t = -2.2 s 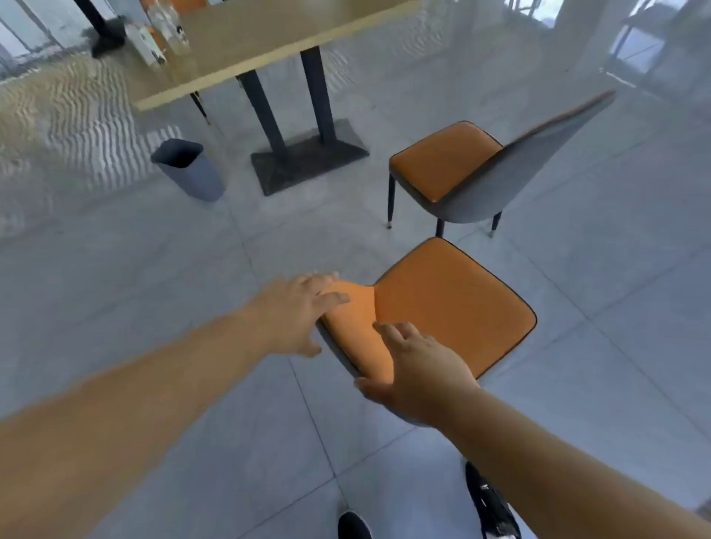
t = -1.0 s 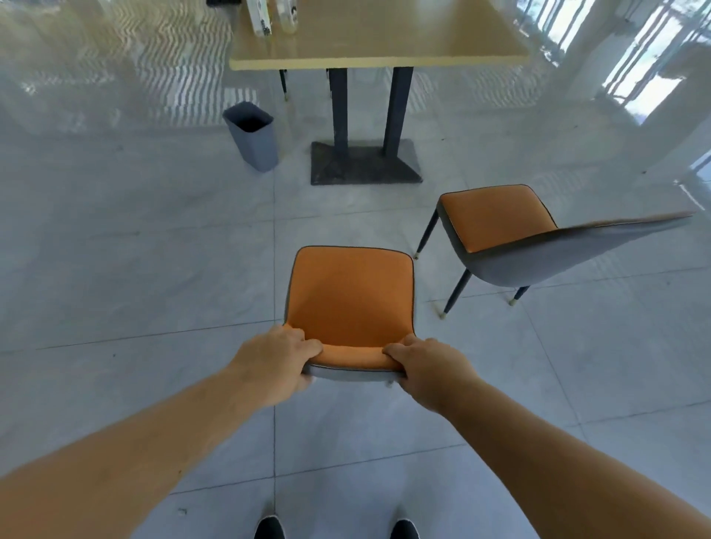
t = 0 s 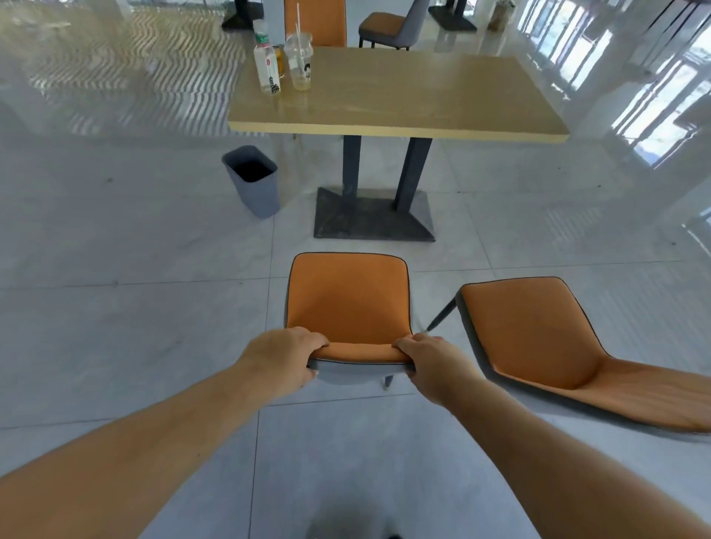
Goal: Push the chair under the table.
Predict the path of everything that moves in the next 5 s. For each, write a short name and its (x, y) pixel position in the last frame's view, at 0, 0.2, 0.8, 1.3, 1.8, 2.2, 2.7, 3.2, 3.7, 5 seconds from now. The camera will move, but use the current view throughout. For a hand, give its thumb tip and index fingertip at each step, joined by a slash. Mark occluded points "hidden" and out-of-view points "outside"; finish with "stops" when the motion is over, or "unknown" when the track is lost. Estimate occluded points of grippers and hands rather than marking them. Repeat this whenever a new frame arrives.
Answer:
orange chair with grey back: (349, 311) (351, 275) (357, 200) (355, 199) (343, 212) (343, 212) (343, 212) (343, 212) (343, 212) (379, 171)
orange chair with grey back: (555, 350) (555, 350) (555, 350) (555, 350) (555, 350) (555, 350) (649, 359) (600, 325) (523, 237) (488, 184)
left hand: (319, 366)/(327, 347) (326, 308)/(333, 291) (345, 190)/(351, 179) (347, 191)/(342, 172) (462, 228)/(452, 190) (674, 363)/(654, 312) outside (681, 390)/(656, 366) (544, 258)/(543, 244) (396, 202)/(402, 188)
right hand: (406, 364)/(393, 351) (404, 305)/(394, 298) (402, 191)/(397, 187) (399, 190)/(400, 173) (532, 243)/(543, 209) outside outside outside/(686, 356) (596, 262)/(576, 249) (495, 196)/(491, 199)

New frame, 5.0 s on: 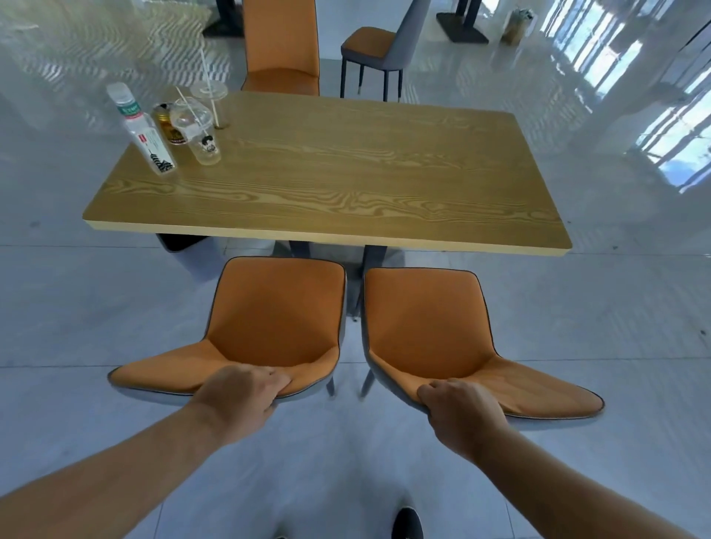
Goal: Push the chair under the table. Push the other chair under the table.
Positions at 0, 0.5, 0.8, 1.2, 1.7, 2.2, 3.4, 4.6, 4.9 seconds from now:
orange chair with grey back: (267, 328) (271, 298) stops
left hand: (265, 415)/(274, 396) (343, 353)/(329, 312) outside unknown
right hand: (431, 403)/(426, 402) (396, 365)/(407, 336) outside unknown

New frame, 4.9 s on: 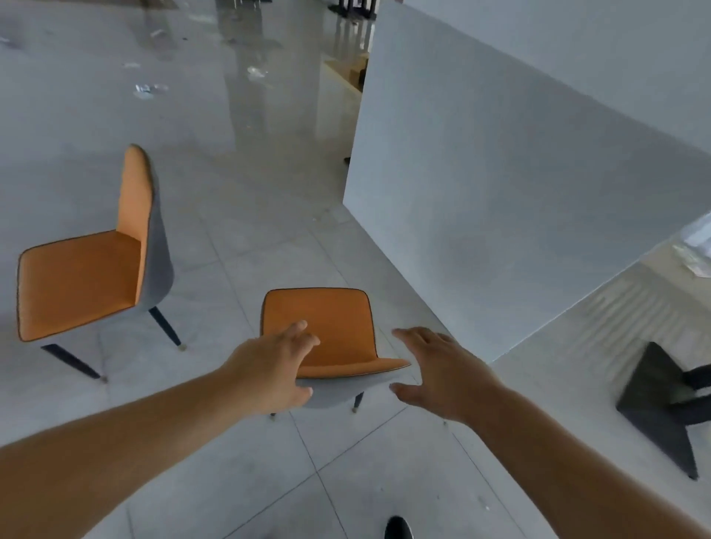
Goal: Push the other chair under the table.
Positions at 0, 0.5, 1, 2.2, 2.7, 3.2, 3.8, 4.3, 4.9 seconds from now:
orange chair with grey back: (324, 339) (325, 346) (263, 362) outside outside outside stops
orange chair with grey back: (100, 272) (100, 272) (100, 272) (100, 272) (100, 272) (100, 272) (100, 272) (108, 247) outside
left hand: (314, 387)/(316, 334) (301, 389)/(306, 370) (241, 424)/(241, 421) outside outside outside (107, 196)/(60, 206) (149, 193)/(139, 191) (26, 261)/(16, 250)
right hand: (389, 381)/(395, 323) (380, 378)/(366, 359) (325, 376)/(305, 364) outside outside outside (104, 190)/(67, 191) (145, 169)/(128, 178) (33, 226)/(8, 238)

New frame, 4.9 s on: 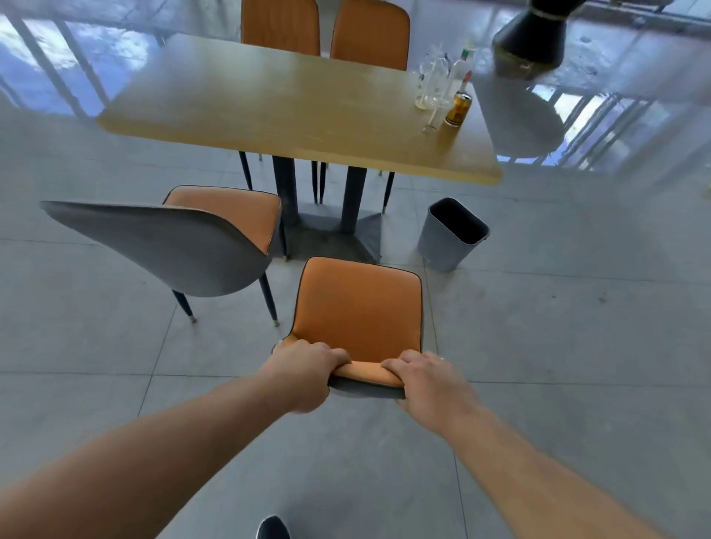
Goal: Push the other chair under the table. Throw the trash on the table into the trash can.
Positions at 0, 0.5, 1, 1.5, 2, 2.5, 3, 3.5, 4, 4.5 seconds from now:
orange chair with grey back: (200, 239) (200, 239) (207, 225) (198, 219) (200, 206) (253, 189) stops
orange chair with grey back: (355, 325) (346, 256) (338, 243) (335, 239) (325, 227) (355, 187) stops
left hand: (327, 375)/(353, 366) (316, 259)/(326, 243) (201, 222)/(202, 216) (190, 228)/(186, 221) (221, 217)/(212, 208) outside unknown
right hand: (395, 387)/(377, 359) (382, 267)/(368, 250) (315, 243)/(326, 227) (281, 236)/(278, 235) (258, 227)/(276, 226) outside unknown

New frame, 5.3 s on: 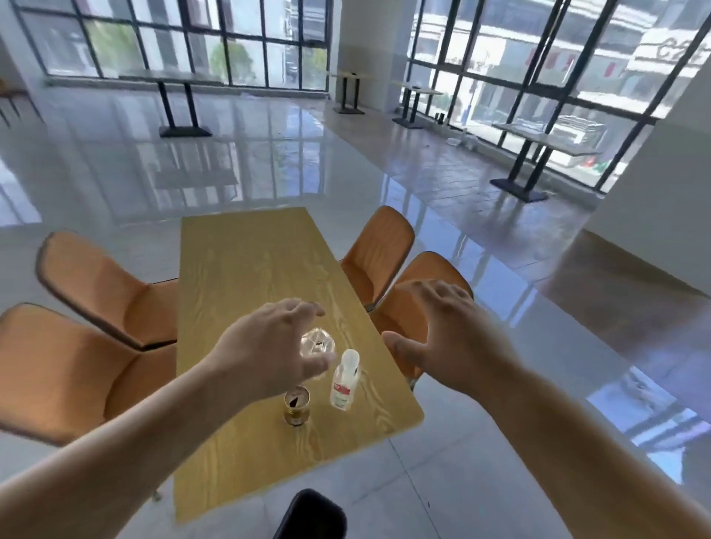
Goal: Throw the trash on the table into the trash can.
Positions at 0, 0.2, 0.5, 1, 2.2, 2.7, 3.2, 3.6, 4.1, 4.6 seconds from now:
gold drink can: (297, 406) (297, 406) (297, 406) (298, 404) outside hidden hidden hidden hidden hidden
clear plastic bottle with white cap: (345, 380) (345, 380) (345, 380) (344, 379) (340, 509) outside stops
clear plastic cup with white straw: (256, 374) (256, 374) (256, 374) (256, 374) (256, 374) (256, 374) (256, 374) (257, 374) (276, 473) outside
clear plastic cup with black logo: (318, 349) (318, 349) (318, 349) (318, 349) (318, 349) (318, 349) (318, 349) (315, 352) (327, 443) (338, 500)
left hand: (338, 356)/(324, 306) (330, 340)/(299, 304) (332, 353)/(294, 331) (323, 404)/(284, 377) outside (283, 495)/(248, 475) (287, 371)/(235, 351) (284, 373)/(240, 364) (306, 483)/(257, 459) outside/(253, 536)
right hand: (383, 332)/(401, 284) (392, 329)/(393, 287) (397, 333)/(385, 302) (343, 397)/(343, 368) (333, 537)/(319, 494) (331, 469)/(325, 443) (324, 363)/(331, 319) (316, 365)/(315, 328) (332, 474)/(324, 417) (343, 536)/(335, 472)

